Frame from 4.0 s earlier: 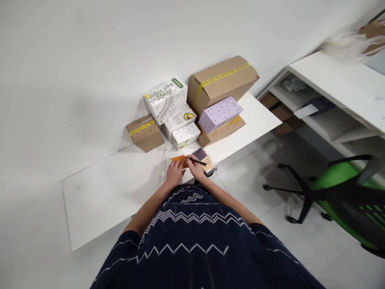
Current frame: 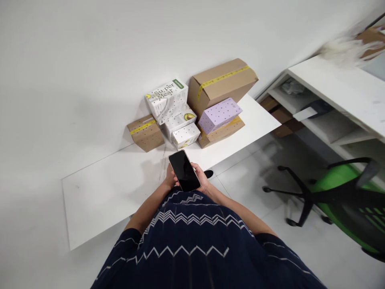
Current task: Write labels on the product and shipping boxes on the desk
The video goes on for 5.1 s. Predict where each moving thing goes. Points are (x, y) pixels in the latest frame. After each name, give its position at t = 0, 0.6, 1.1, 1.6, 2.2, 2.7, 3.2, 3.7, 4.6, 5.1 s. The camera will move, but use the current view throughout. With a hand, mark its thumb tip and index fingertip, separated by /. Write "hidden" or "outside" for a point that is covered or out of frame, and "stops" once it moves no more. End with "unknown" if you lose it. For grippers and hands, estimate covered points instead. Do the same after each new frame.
small orange box: hidden hidden (179, 159) (180, 161) (180, 160) (158, 149) (157, 147) (156, 148) (155, 147) (159, 147)
smartphone with patterned case: (184, 171) (185, 170) (197, 162) stops
right hand: (188, 163)/(177, 169) (189, 162)/(176, 166) (202, 156)/(191, 157) (197, 164)/(202, 156) (195, 163)/(198, 155) (200, 162)/(204, 157) (201, 159)/(203, 155) (200, 164)/(200, 160) (201, 158)/(203, 156) unknown

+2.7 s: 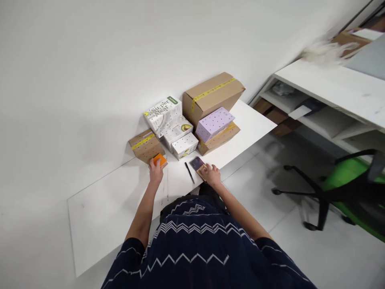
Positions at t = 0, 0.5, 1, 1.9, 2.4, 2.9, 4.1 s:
purple dotted box: (215, 124) (215, 124) (215, 124) (215, 124) (215, 124) (215, 124) (194, 149)
left hand: (162, 165)/(160, 160) (159, 165)/(159, 160) (158, 167)/(157, 161) (155, 167)/(153, 159) (157, 165)/(157, 157) (175, 167)/(178, 163) (180, 158)/(174, 150)

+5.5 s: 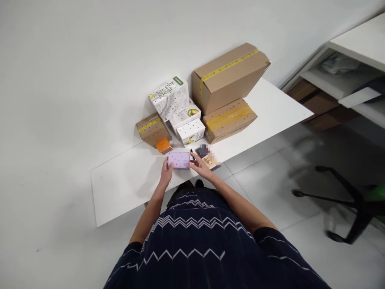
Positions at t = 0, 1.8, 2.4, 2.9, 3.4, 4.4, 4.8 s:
purple dotted box: (179, 160) (178, 163) (180, 171) (184, 160) stops
right hand: (188, 164)/(188, 152) (191, 157)/(190, 165) (188, 167)/(187, 158) (195, 167)/(190, 151) (192, 159)/(190, 153) (186, 156)/(186, 155) (186, 156)/(184, 156)

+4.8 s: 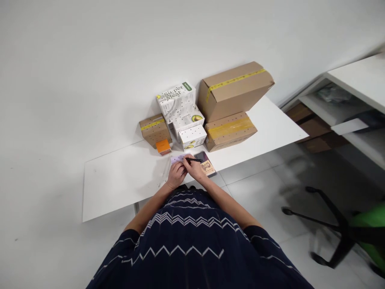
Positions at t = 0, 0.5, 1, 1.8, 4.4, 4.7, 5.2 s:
black pen: (193, 160) (190, 158) (208, 152) (194, 167) stops
smartphone with patterned case: (206, 165) (206, 165) (206, 165) (206, 164) (195, 169) (211, 167) (206, 163)
left hand: (186, 170)/(187, 167) (187, 170)/(187, 168) (187, 170)/(187, 169) (187, 170)/(186, 169) (188, 171)/(187, 169) (187, 171)/(187, 170) (184, 173)/(181, 158)
right hand: (184, 159)/(183, 159) (184, 159)/(183, 160) (198, 152)/(195, 154) (198, 169)/(199, 165) (201, 162)/(187, 163) (208, 163)/(210, 159) (200, 165)/(205, 157)

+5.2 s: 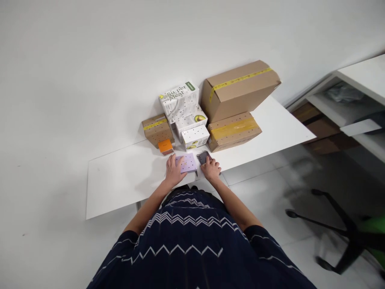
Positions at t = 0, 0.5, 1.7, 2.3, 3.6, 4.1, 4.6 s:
black pen: (196, 172) (196, 172) (196, 172) (198, 160) (215, 172) (217, 176) (205, 161)
purple dotted box: (185, 164) (178, 160) (142, 115) stops
small white Super Meal box: (196, 137) (196, 137) (195, 136) (194, 137) (181, 154) (181, 160) (180, 159)
left hand: (186, 173)/(183, 158) (176, 169)/(171, 152) (188, 146)/(184, 132) (189, 147)/(185, 134) (178, 167)/(170, 157) (178, 172)/(170, 155) (174, 173)/(166, 163)
right hand: (202, 165)/(208, 157) (206, 164)/(210, 158) (207, 163)/(212, 157) (194, 167)/(193, 163) (204, 166)/(203, 170) (204, 167)/(202, 171) (194, 156)/(193, 154)

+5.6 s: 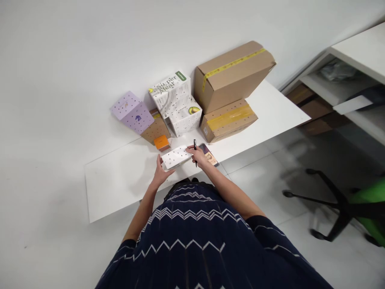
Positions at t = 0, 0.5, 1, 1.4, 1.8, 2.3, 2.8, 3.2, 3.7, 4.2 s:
black pen: (196, 153) (195, 153) (203, 161) (203, 167) (208, 154) (191, 157) (190, 159) (190, 158) (190, 159) (201, 143)
small white Super Meal box: (177, 157) (177, 157) (183, 165) (183, 163) (181, 163) (180, 163) (180, 163) (181, 163) stops
right hand: (185, 149)/(188, 149) (185, 149)/(187, 148) (195, 165)/(192, 156) (198, 173)/(196, 166) (207, 144)/(199, 152) (183, 159)/(184, 158) (183, 158)/(181, 158) (183, 158)/(181, 159) (182, 159)/(181, 159) (197, 151)/(197, 152)

